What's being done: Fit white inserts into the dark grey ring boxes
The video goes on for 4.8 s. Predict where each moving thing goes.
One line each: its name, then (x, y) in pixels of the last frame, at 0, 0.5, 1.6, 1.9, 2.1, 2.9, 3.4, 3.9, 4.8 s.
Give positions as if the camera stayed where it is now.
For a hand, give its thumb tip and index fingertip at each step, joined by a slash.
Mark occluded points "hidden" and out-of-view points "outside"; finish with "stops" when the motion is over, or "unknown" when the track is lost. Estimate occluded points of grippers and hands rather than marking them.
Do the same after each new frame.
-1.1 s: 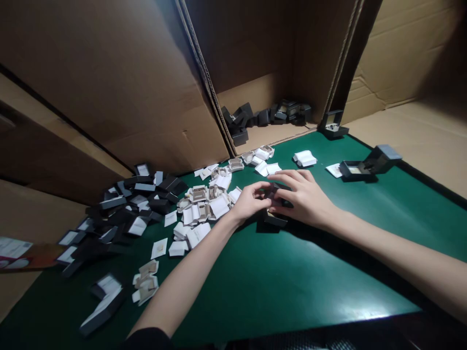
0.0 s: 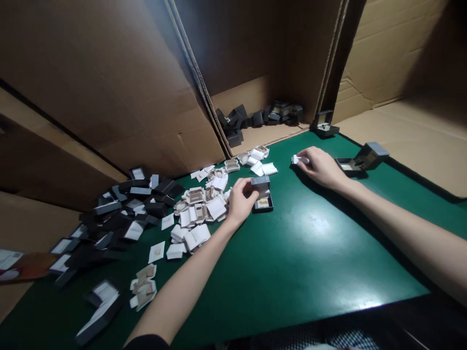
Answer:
dark grey ring box: (262, 193) (263, 191) (265, 189) (263, 191) (266, 189) (272, 191) (271, 187) (272, 180) (272, 185)
white ring box insert: (299, 160) (293, 171) (266, 196) (263, 200) (261, 197) (266, 195) (267, 188) (267, 188) (270, 194)
left hand: (256, 191)/(258, 182) (256, 188)/(254, 180) (259, 188)/(260, 179) (258, 188)/(260, 178) (267, 196)/(265, 177) (267, 197)/(267, 194) (269, 196)/(269, 202) (268, 201)/(278, 193) (269, 199)/(275, 193)
right hand: (298, 164)/(296, 160) (294, 177)/(291, 170) (272, 203)/(263, 198) (275, 197)/(267, 200) (272, 198)/(271, 200) (274, 193)/(274, 196) (276, 193)/(275, 198) (279, 187)/(275, 185) (278, 190)/(274, 190)

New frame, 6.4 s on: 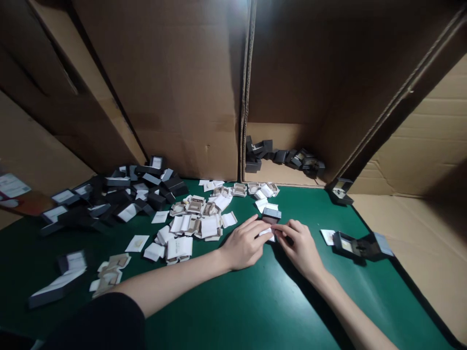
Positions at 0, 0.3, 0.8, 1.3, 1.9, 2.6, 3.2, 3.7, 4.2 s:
dark grey ring box: (271, 222) (269, 215) (269, 212) (268, 214) (266, 214) (266, 215) (268, 216) stops
white ring box insert: (267, 233) (267, 226) (268, 222) (267, 221) (265, 221) (266, 221) (268, 224) (269, 223) (270, 220)
left hand: (261, 243)/(274, 237) (262, 241)/(274, 230) (261, 241)/(274, 224) (261, 244)/(273, 229) (261, 245)/(271, 229) (262, 247)/(271, 231) (264, 246)/(274, 233) (263, 245)/(274, 234) (266, 246)/(274, 230)

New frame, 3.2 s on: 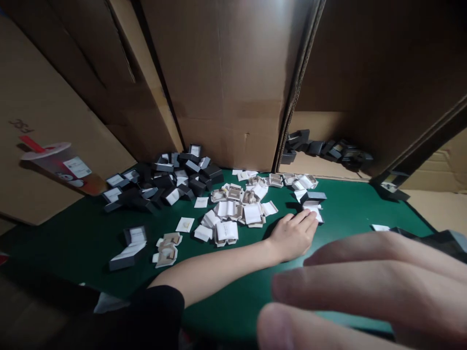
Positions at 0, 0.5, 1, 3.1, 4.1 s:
dark grey ring box: (312, 203) (312, 203) (313, 201) (307, 195) hidden
white ring box insert: hidden hidden hidden (318, 168) (312, 196)

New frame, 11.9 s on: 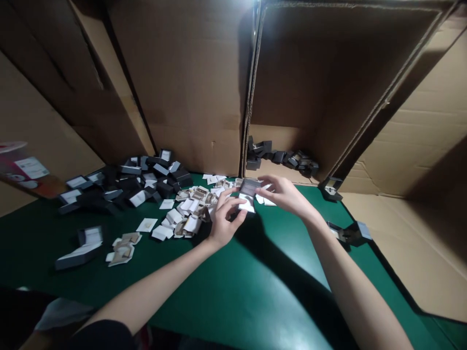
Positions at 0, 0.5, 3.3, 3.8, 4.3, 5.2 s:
dark grey ring box: (248, 193) (251, 208) hidden hidden hidden hidden
white ring box insert: (246, 204) (250, 215) hidden hidden hidden hidden
dark grey ring box: (331, 190) (331, 190) (331, 190) (331, 190) (331, 190) (280, 191)
left hand: (246, 210)/(247, 205) (246, 208)/(242, 198) (314, 259)/(321, 249) (313, 262)/(320, 251) (311, 261)/(315, 249) (271, 209)/(273, 201)
right hand: (257, 191)/(256, 181) (252, 199)/(255, 202) unknown

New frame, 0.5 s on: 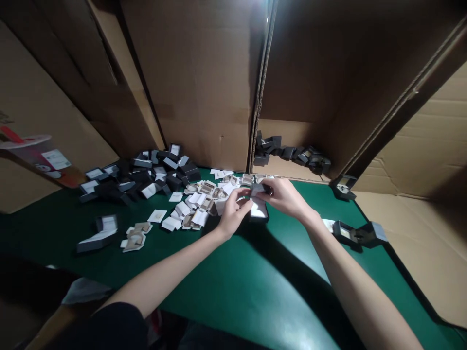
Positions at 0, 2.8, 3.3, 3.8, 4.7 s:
dark grey ring box: (344, 188) (344, 188) (344, 188) (344, 188) (287, 187)
left hand: (252, 202)/(249, 192) (321, 256)/(329, 247) (320, 259)/(328, 250) (318, 258)/(322, 247) (277, 205)/(280, 197)

